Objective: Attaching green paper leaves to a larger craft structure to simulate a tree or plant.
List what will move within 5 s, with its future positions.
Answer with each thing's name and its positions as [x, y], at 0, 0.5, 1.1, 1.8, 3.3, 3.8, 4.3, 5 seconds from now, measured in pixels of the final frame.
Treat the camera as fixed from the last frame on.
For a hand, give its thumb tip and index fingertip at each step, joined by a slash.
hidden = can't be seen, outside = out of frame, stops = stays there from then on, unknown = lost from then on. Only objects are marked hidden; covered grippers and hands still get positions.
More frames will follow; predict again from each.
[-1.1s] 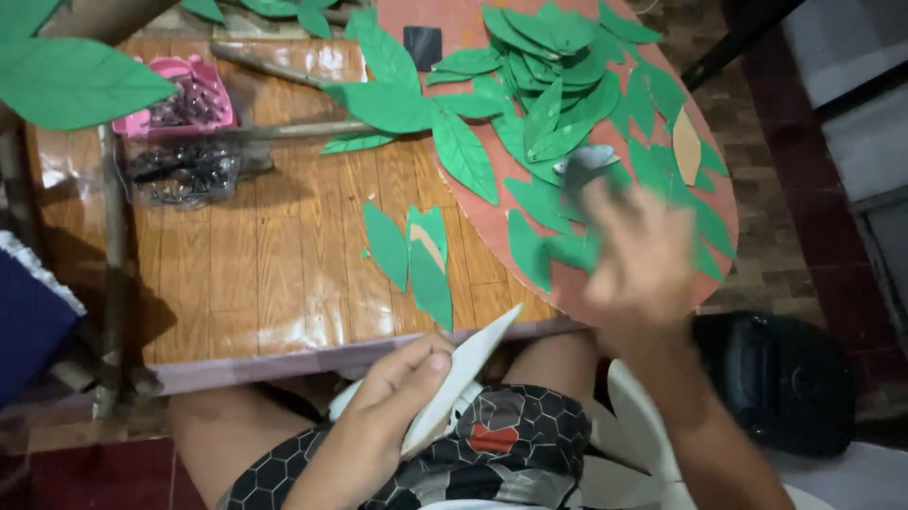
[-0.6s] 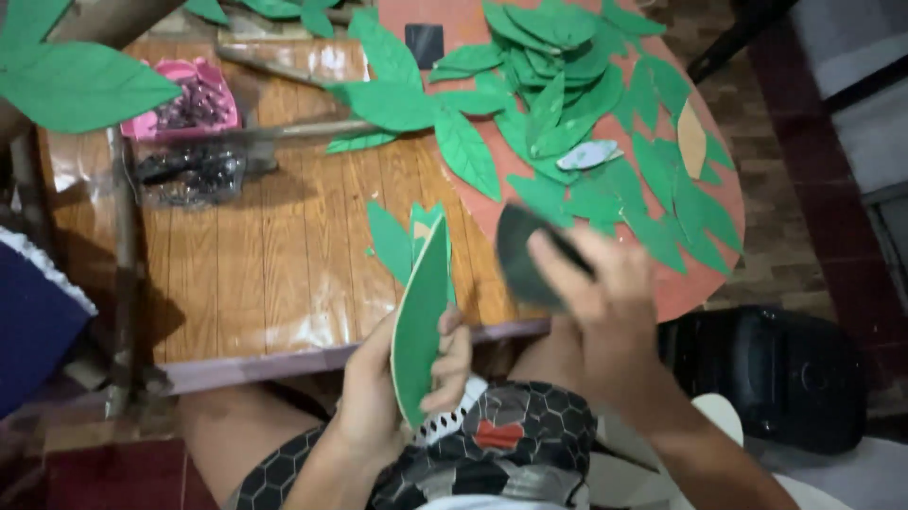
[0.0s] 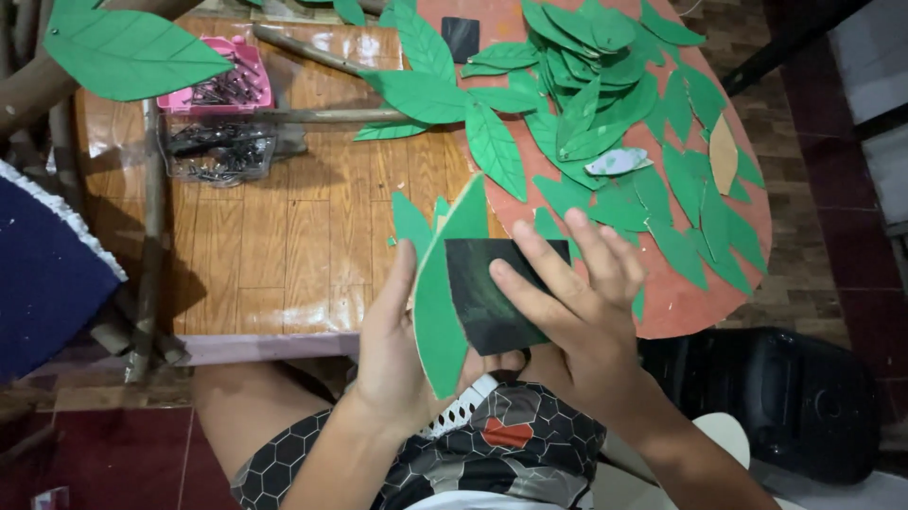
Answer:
green leaf cutout with white back: [445, 288] [444, 262] [416, 240] [404, 226] [389, 294] [398, 297] [398, 301] [402, 263]
black sandpaper piece: [504, 293] [450, 332] [422, 397] [450, 399] [512, 232] [572, 245] [505, 222] [515, 245]
left hand: [411, 242]/[512, 252] [410, 245]/[487, 272] [377, 220]/[461, 256] [377, 211]/[436, 227] [375, 286]/[404, 245] [398, 304]/[395, 264] [391, 291]/[401, 254] [391, 255]/[411, 232]
right hand: [508, 349]/[493, 272] [504, 345]/[455, 314] [468, 366]/[432, 344] [493, 421]/[442, 399] [514, 297]/[494, 239] [553, 332]/[569, 273] [501, 296]/[465, 266] [535, 259]/[527, 250]

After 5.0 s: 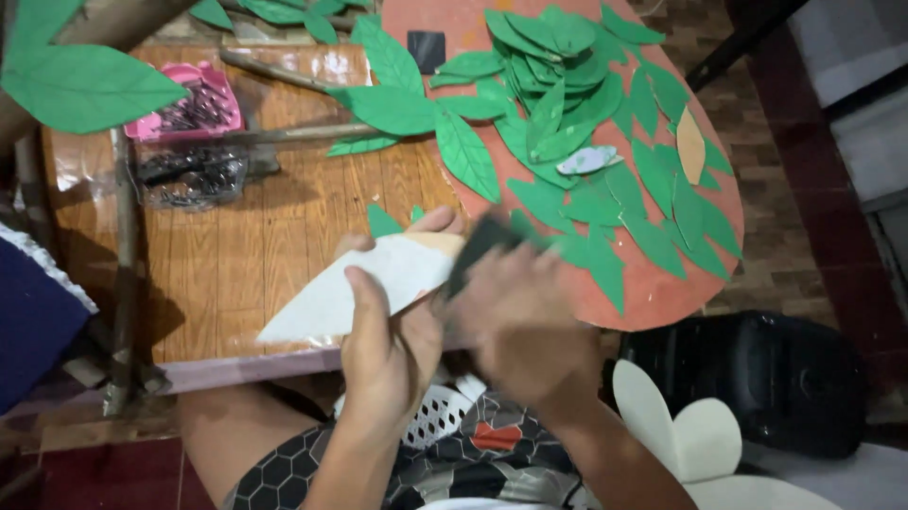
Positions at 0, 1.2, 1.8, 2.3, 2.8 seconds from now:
green leaf cutout with white back: [366, 285] [327, 299] [359, 287] [366, 292] [394, 295]
black sandpaper piece: [485, 258] [511, 171] [521, 176] [500, 217] [447, 300]
left hand: [354, 277]/[373, 254] [306, 271]/[332, 246] [321, 268]/[369, 262] [334, 271]/[372, 253] [378, 262]/[401, 249]
right hand: [505, 270]/[497, 262] [513, 229]/[489, 205] [550, 222]/[532, 176] [522, 247]/[507, 206] [492, 340]/[457, 310]

